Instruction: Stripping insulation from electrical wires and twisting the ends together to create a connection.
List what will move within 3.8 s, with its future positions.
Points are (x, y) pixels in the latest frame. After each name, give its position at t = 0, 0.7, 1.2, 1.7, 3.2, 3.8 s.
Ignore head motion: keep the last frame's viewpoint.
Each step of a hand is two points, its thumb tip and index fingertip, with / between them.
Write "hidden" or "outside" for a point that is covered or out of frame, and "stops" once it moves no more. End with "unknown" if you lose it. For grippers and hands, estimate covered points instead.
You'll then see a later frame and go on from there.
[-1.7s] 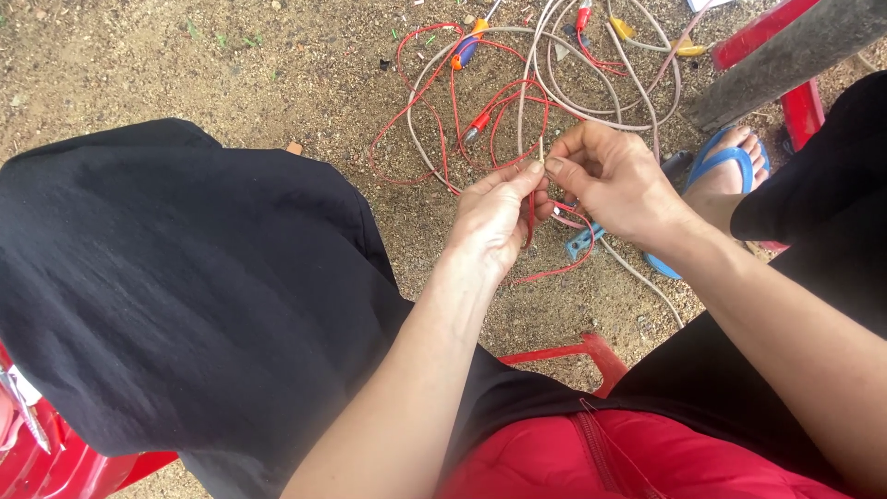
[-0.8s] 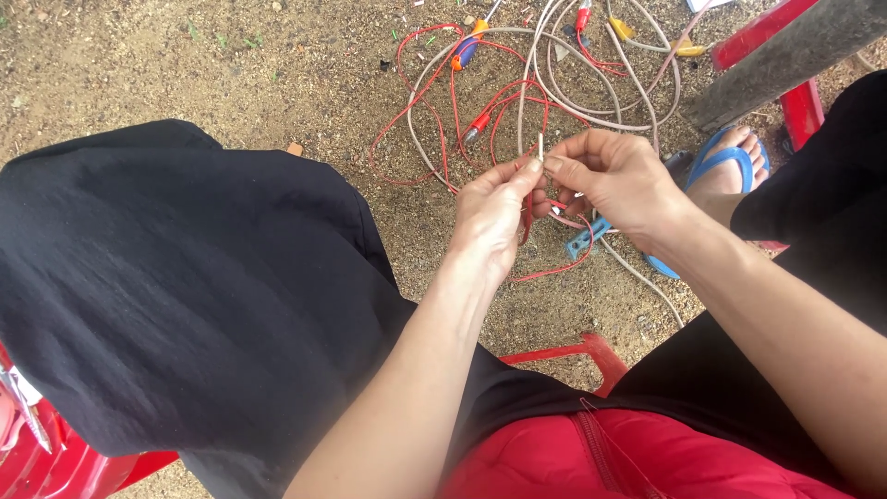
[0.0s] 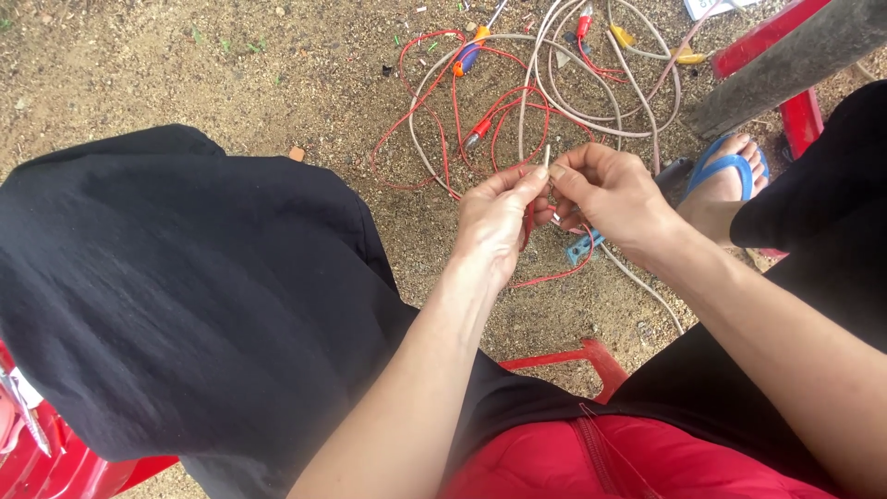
right hand: (552, 171)/(552, 178) (553, 160)/(550, 171) (572, 145)/(564, 173) (570, 156)/(556, 189) (550, 165)/(548, 177) (546, 169)/(545, 185)

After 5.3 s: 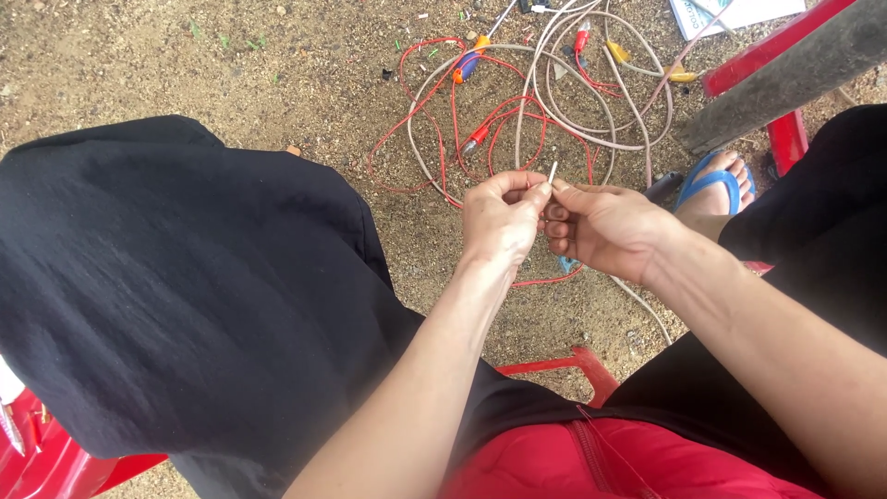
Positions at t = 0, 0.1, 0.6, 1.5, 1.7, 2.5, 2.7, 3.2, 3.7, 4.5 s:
beige cable with blue plug: (568, 262) (569, 263) (562, 266) (547, 271) (545, 273) (548, 270) (546, 269) (552, 271) (573, 270) (574, 260)
right hand: (546, 182)/(543, 198) (550, 185)/(545, 200) (546, 187)/(541, 191) (551, 191)/(553, 198) (552, 191)/(555, 202) (551, 191)/(551, 198) (550, 192)/(550, 200) (537, 190)/(538, 198) (546, 176)/(539, 182) (556, 173)/(557, 178)

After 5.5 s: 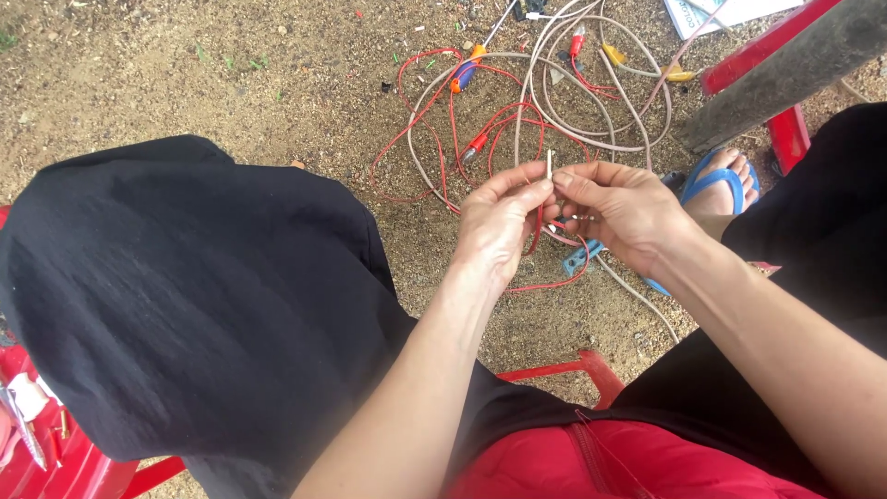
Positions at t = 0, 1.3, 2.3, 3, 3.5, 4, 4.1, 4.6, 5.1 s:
thin red wire with stripped end: (539, 219) (557, 225) (533, 226) (519, 114) (485, 113) (523, 180) (536, 215) (552, 226) (546, 222)
beige cable with blue plug: (583, 255) (583, 260) (586, 258) (553, 244) (567, 267) (582, 265) (592, 256) (586, 258) (583, 259)
left hand: (551, 185)/(545, 168) (556, 169)/(564, 167) (546, 164)/(549, 162) (464, 2)/(484, 10) outside (541, 123)/(536, 130) (548, 147)/(545, 152) (568, 174)/(565, 179) (563, 175)/(558, 190)
right hand: (551, 179)/(551, 181) (567, 162)/(549, 155) (556, 154)/(552, 159) (519, 222)/(499, 206) (545, 206)/(557, 214) (551, 232)/(547, 223) (569, 153)/(556, 159) (564, 156)/(565, 163) (571, 152)/(574, 155)

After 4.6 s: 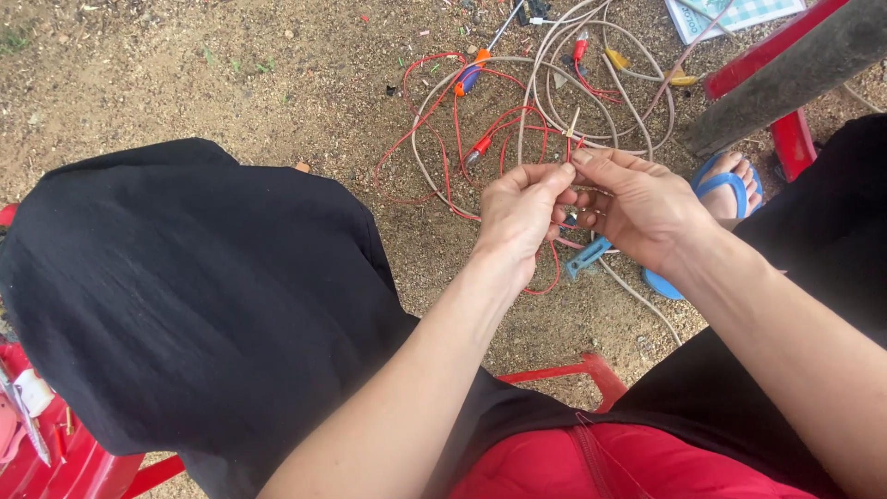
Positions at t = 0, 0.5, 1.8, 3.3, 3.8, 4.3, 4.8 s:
thin red wire with stripped end: (556, 222) (549, 218) (539, 219) (536, 225) (516, 233) stops
beige cable with blue plug: (589, 254) (587, 255) (578, 264) (579, 261) (568, 267) stops
left hand: (572, 170)/(569, 176) (567, 171)/(562, 187) (563, 177)/(555, 188) (564, 179)/(556, 189) (541, 182)/(530, 197) (541, 185)/(532, 197) (537, 194)/(525, 206)
right hand: (568, 152)/(569, 159) (575, 149)/(578, 151) (570, 159)/(559, 171) (569, 159)/(553, 167) (547, 164)/(527, 172) (542, 176)/(531, 178) (538, 182)/(530, 188)

